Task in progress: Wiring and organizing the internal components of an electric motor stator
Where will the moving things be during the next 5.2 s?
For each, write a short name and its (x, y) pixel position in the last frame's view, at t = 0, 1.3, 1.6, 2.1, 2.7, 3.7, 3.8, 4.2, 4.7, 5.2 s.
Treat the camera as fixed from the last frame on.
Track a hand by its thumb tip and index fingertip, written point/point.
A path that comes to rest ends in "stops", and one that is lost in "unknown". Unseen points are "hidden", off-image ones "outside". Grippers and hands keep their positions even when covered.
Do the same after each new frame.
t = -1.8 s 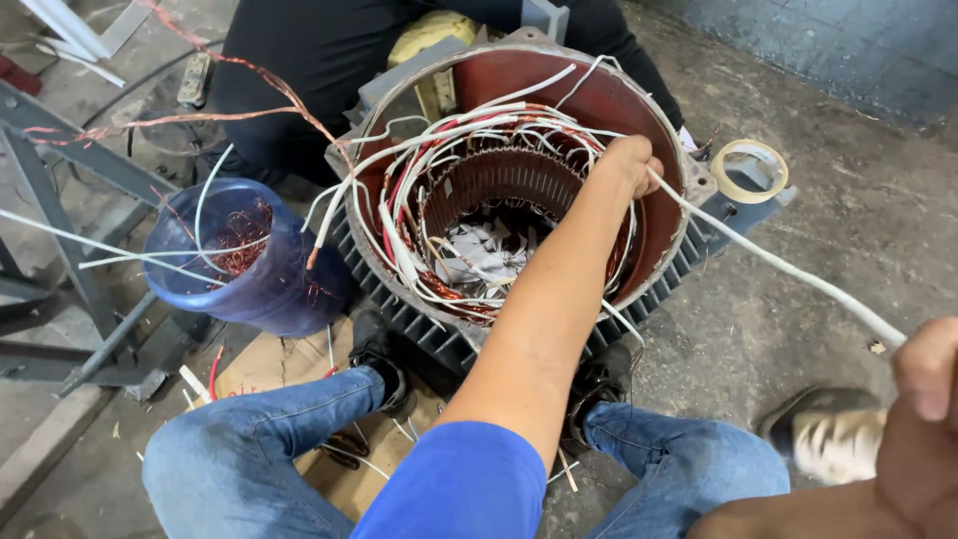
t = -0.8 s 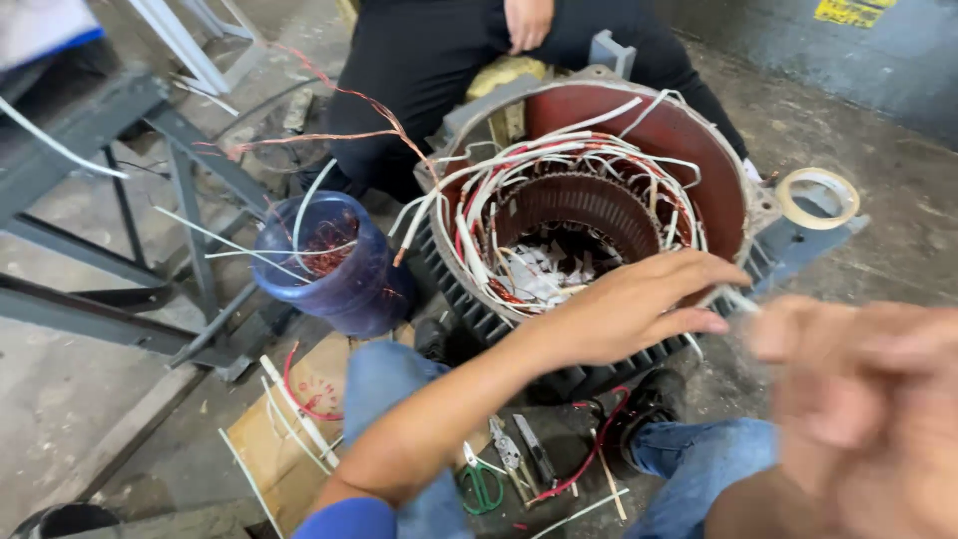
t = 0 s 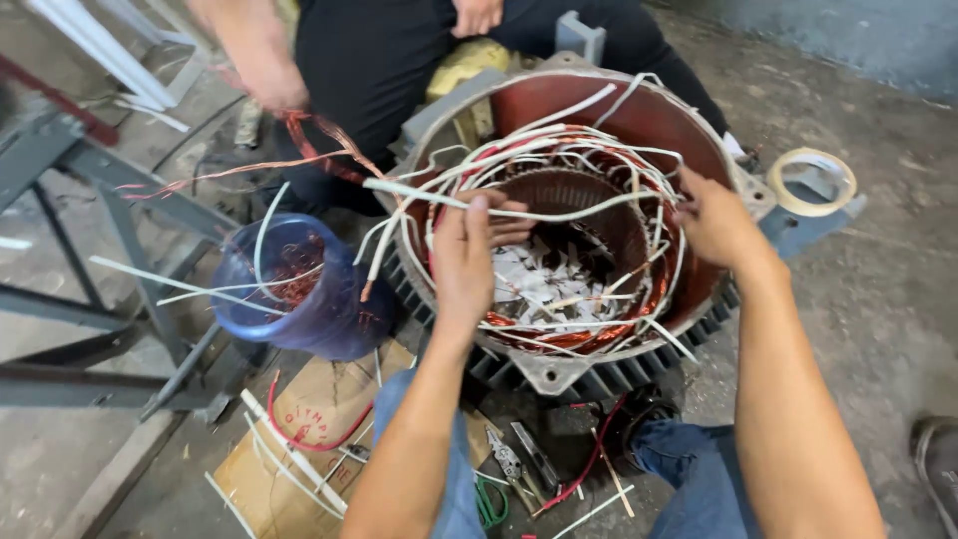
white-sleeved copper lead wire: (539, 217) (536, 175) (512, 190) (433, 237) (457, 212) (483, 239) (478, 246) (464, 246) (460, 248) (467, 232)
left hand: (473, 202)/(502, 198) (480, 169)/(503, 164) (436, 180)/(455, 179) (344, 212)/(383, 205) (317, 225)/(350, 245) (435, 267)/(436, 241) (428, 262)/(428, 245) (419, 255)/(416, 235) (395, 254)/(408, 249) (380, 218)/(407, 215)
right hand: (671, 221)/(672, 171) (581, 181)/(576, 171) (583, 191)/(586, 188) (465, 248)/(460, 239) (494, 214)/(487, 212) (507, 236)/(492, 230) (503, 241)/(484, 236) (492, 237)/(473, 237) (492, 240)/(474, 238) (485, 234)/(472, 227)

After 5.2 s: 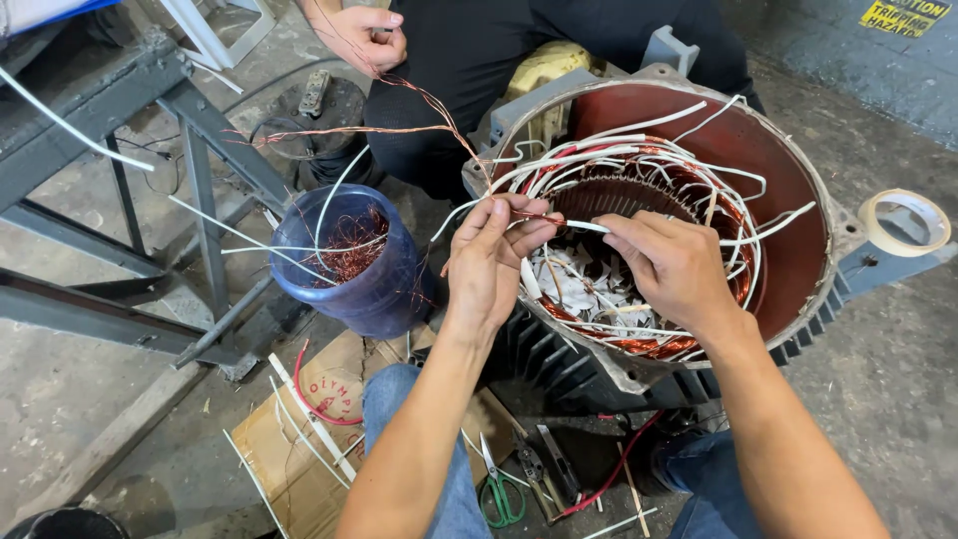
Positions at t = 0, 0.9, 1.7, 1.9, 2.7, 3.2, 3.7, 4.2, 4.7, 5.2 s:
white-sleeved copper lead wire: (590, 226) (606, 209) (588, 226) (609, 233) (615, 294) (603, 285) (606, 311) (594, 317) (565, 321) (541, 288)
left hand: (500, 199)/(526, 201) (408, 189)/(450, 197) (474, 208)/(504, 213) (494, 215)/(513, 221) (498, 208)/(505, 220) (505, 190)/(515, 195) (551, 228)/(556, 229) (542, 226)/(546, 225) (534, 239)/(525, 241) (521, 230)/(514, 232)
right hand: (612, 230)/(595, 221) (786, 220)/(797, 191) (650, 232)/(647, 217) (706, 238)/(710, 211) (732, 302)/(731, 286) (707, 333)/(717, 321) (677, 355)/(697, 349) (667, 326)/(692, 343) (613, 331)/(609, 338) (552, 294)/(551, 296)

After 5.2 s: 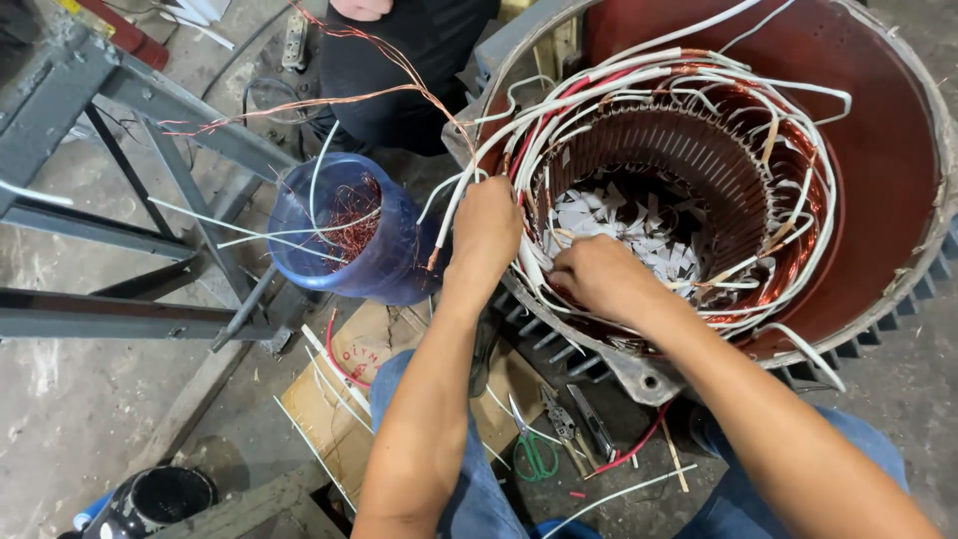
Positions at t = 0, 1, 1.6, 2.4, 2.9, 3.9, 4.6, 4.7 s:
white-sleeved copper lead wire: (542, 273) (621, 243) (629, 297) (608, 328) (565, 296) (535, 266) (552, 277) (549, 277)
left hand: (514, 208)/(506, 210) (461, 166)/(462, 165) (512, 216)/(535, 223) (519, 230)/(541, 230) (511, 210)/(505, 204) (532, 273)/(515, 261) (537, 288)/(523, 287) (539, 289)/(525, 285)
right hand: (555, 277)/(556, 277) (796, 250)/(816, 262) (747, 310)/(776, 321) (703, 337)/(764, 342) (591, 313)/(597, 312) (552, 299)/(556, 307) (566, 320)/(566, 323) (568, 314)/(563, 321)

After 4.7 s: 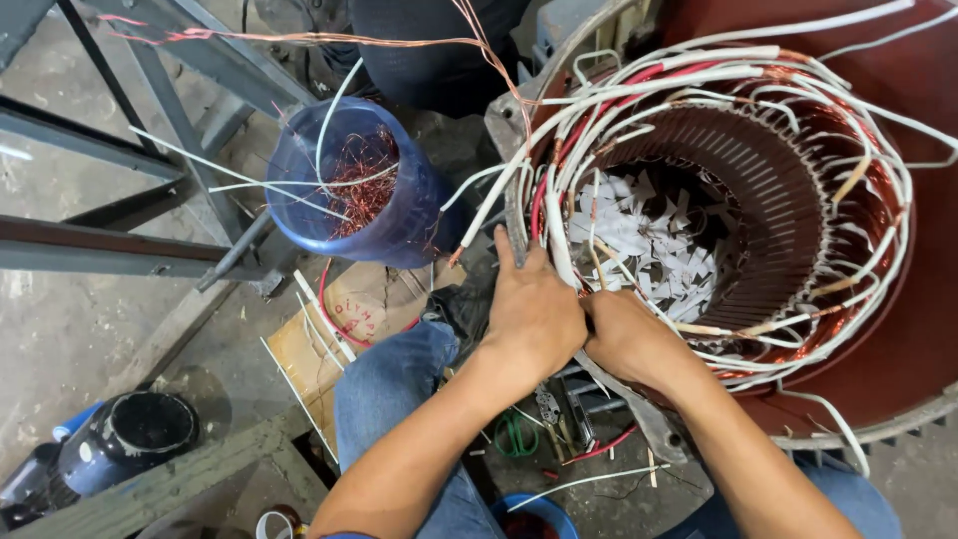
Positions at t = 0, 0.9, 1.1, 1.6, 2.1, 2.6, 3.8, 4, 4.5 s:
white-sleeved copper lead wire: (579, 290) (579, 292) (578, 288) (580, 288) (578, 289) (576, 286) (598, 266) (621, 253) (756, 391)
left hand: (569, 307)/(550, 294) (569, 303)/(543, 282) (567, 300)/(542, 275) (570, 301)/(545, 271) (571, 300)/(549, 269) (569, 296)/(549, 273) (523, 193)/(530, 186) (570, 208)/(609, 199) (746, 405)/(794, 379)
right hand: (592, 334)/(584, 337) (591, 339)/(584, 341) (587, 338)/(584, 336) (592, 336)/(582, 338) (588, 321)/(581, 330) (588, 321)/(580, 337) (596, 310)/(593, 306) (635, 307)/(631, 296) (905, 417)/(868, 391)

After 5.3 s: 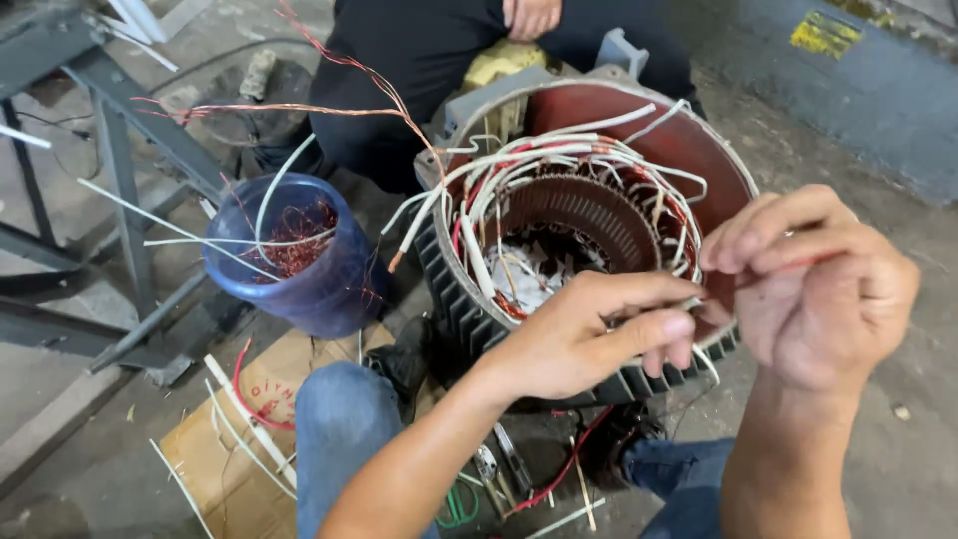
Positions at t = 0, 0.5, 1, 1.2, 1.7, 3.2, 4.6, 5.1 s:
white-sleeved copper lead wire: (689, 304) (657, 356) (661, 342) (633, 320) (567, 417) (578, 339) (551, 313) (513, 315)
left hand: (683, 324)/(718, 314) (682, 328)/(707, 285) (699, 302)/(719, 286) (671, 277)/(687, 248) (457, 448)/(472, 448) (513, 285)/(541, 292) (508, 222)/(508, 234) (494, 239)/(483, 255)
right hand: (836, 259)/(758, 262) (738, 220)/(756, 207) (745, 197)/(745, 196) (776, 189)/(779, 152) (735, 536)/(744, 503) (677, 305)/(679, 307) (642, 308)/(634, 303) (558, 350)/(558, 356)

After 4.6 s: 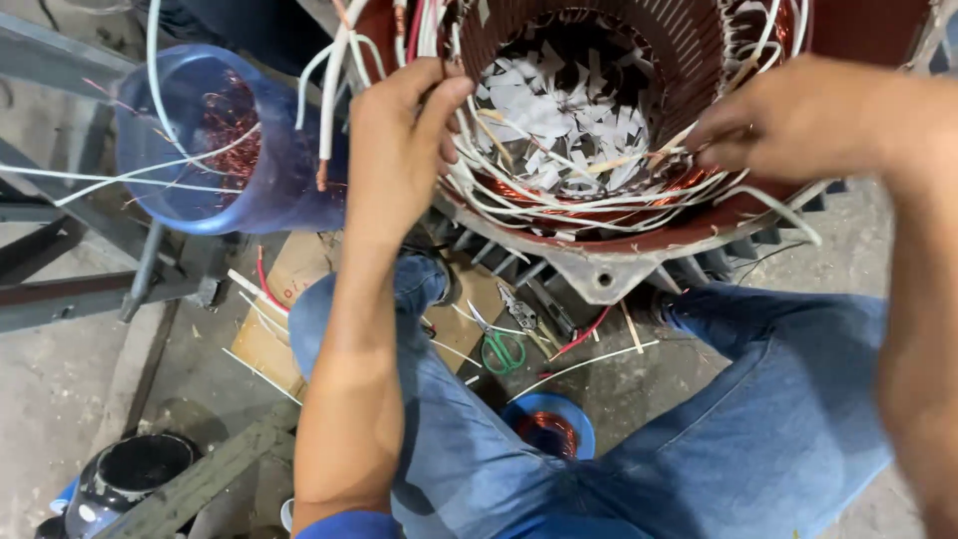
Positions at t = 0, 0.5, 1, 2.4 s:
white-sleeved copper lead wire: (561, 202) (511, 207) (488, 197) (516, 179)
left hand: (463, 79)/(470, 99) (456, 104)/(448, 131) (440, 122)/(406, 113) (519, 174)/(487, 173)
right hand: (702, 158)/(690, 144) (581, 235)/(583, 239) (561, 210)/(559, 228) (533, 210)/(544, 205)

